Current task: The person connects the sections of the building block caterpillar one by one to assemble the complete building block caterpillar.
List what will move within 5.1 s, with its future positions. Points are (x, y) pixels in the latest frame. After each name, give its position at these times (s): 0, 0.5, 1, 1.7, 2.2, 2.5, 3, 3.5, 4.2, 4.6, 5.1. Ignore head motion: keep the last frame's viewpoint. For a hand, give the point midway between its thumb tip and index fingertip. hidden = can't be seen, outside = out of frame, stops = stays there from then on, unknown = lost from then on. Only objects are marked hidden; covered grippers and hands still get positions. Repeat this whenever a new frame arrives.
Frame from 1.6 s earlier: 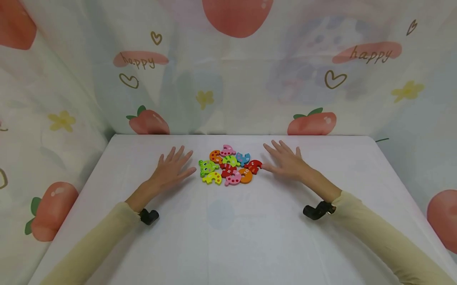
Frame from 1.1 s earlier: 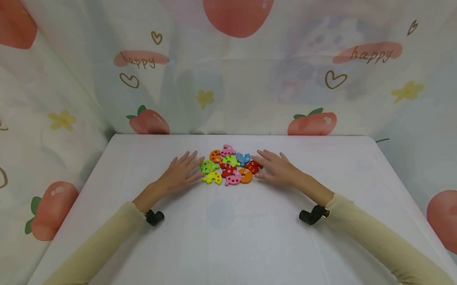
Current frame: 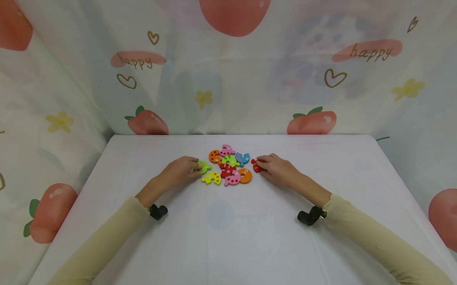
green caterpillar head block: (202, 167) (198, 169) (213, 193) (213, 181) (211, 187) (211, 186) (209, 184) (205, 181) (199, 179) stops
red caterpillar segment: (258, 165) (259, 168) (259, 169) (237, 195) (232, 183) (230, 182) (225, 183) (217, 181) (210, 181) stops
yellow dotted caterpillar segment: (212, 178) (212, 178) (212, 178) (213, 164) stops
left hand: (211, 173) (209, 173) (222, 196) (225, 185) (221, 190) (221, 189) (221, 187) (215, 185) (209, 182) stops
right hand: (265, 169) (267, 170) (265, 171) (243, 197) (236, 186) (235, 185) (229, 183) (222, 181) (215, 181) stops

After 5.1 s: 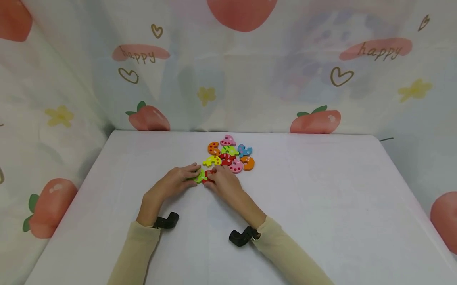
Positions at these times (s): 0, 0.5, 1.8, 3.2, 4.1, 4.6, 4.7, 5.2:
green caterpillar head block: (199, 177) (199, 176) (193, 174) stops
red caterpillar segment: (209, 177) (209, 177) (204, 181) (201, 179) stops
orange dotted caterpillar segment: (214, 148) (214, 148) (214, 148) (213, 149) (211, 148) (211, 148) (211, 148) (220, 164)
right hand: (213, 181) (214, 181) (246, 158) (221, 146) (216, 150) (216, 149) (216, 149) (224, 164)

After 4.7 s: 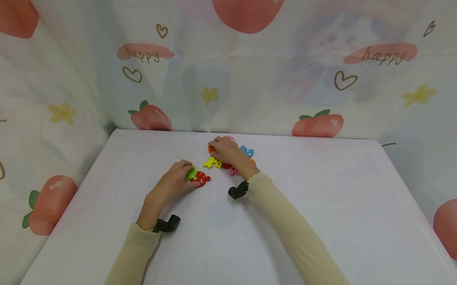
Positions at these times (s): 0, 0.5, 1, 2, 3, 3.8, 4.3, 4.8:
orange dotted caterpillar segment: (213, 149) (222, 165) (224, 181) (225, 189) (225, 191) (220, 188) (209, 182) (206, 182)
right hand: (218, 150) (225, 165) (229, 181) (228, 190) (233, 193) (225, 190) (215, 183) (213, 183)

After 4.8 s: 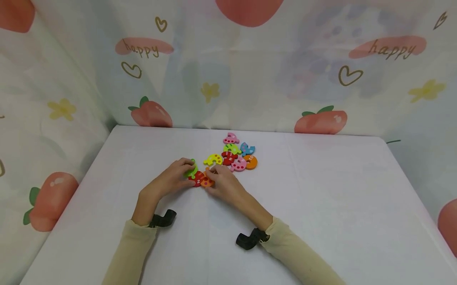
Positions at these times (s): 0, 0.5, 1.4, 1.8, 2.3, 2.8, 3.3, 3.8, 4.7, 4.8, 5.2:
green caterpillar head block: (191, 169) (191, 169) (193, 166) (193, 166) (192, 165) (191, 164) (187, 164) (184, 163) (183, 163) (184, 163) (187, 165)
red caterpillar segment: (198, 179) (198, 179) (199, 177) (200, 178) (199, 177) (194, 177) (190, 176) stops
pink dotted caterpillar segment: (231, 139) (231, 139) (231, 139) (231, 139) (231, 139) (231, 140) (229, 140) (228, 140) (220, 162) (219, 164) (209, 177)
right hand: (213, 181) (214, 182) (223, 172) (231, 165) (235, 161) (236, 138) (235, 146) (234, 145) (224, 160) (224, 164) (215, 177)

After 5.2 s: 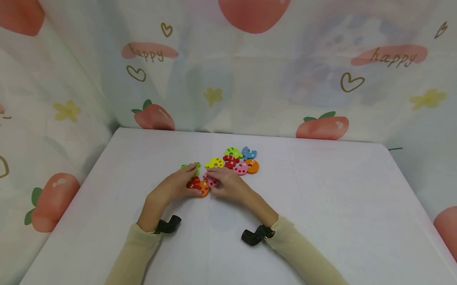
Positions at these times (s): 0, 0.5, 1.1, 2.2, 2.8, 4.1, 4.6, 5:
right hand: (216, 180) (213, 181) (214, 182) (258, 145) (263, 144) (251, 161) (247, 163) (245, 162)

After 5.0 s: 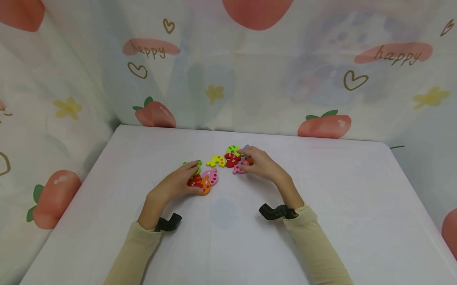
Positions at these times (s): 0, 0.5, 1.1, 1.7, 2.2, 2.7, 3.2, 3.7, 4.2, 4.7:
lime green dotted caterpillar segment: (233, 150) (233, 150) (233, 147) (232, 146) (232, 146) (226, 178) (219, 176) stops
right hand: (246, 160) (251, 155) (242, 151) (238, 152) (237, 150) (229, 179) (221, 177) (220, 180) (234, 164) (263, 149)

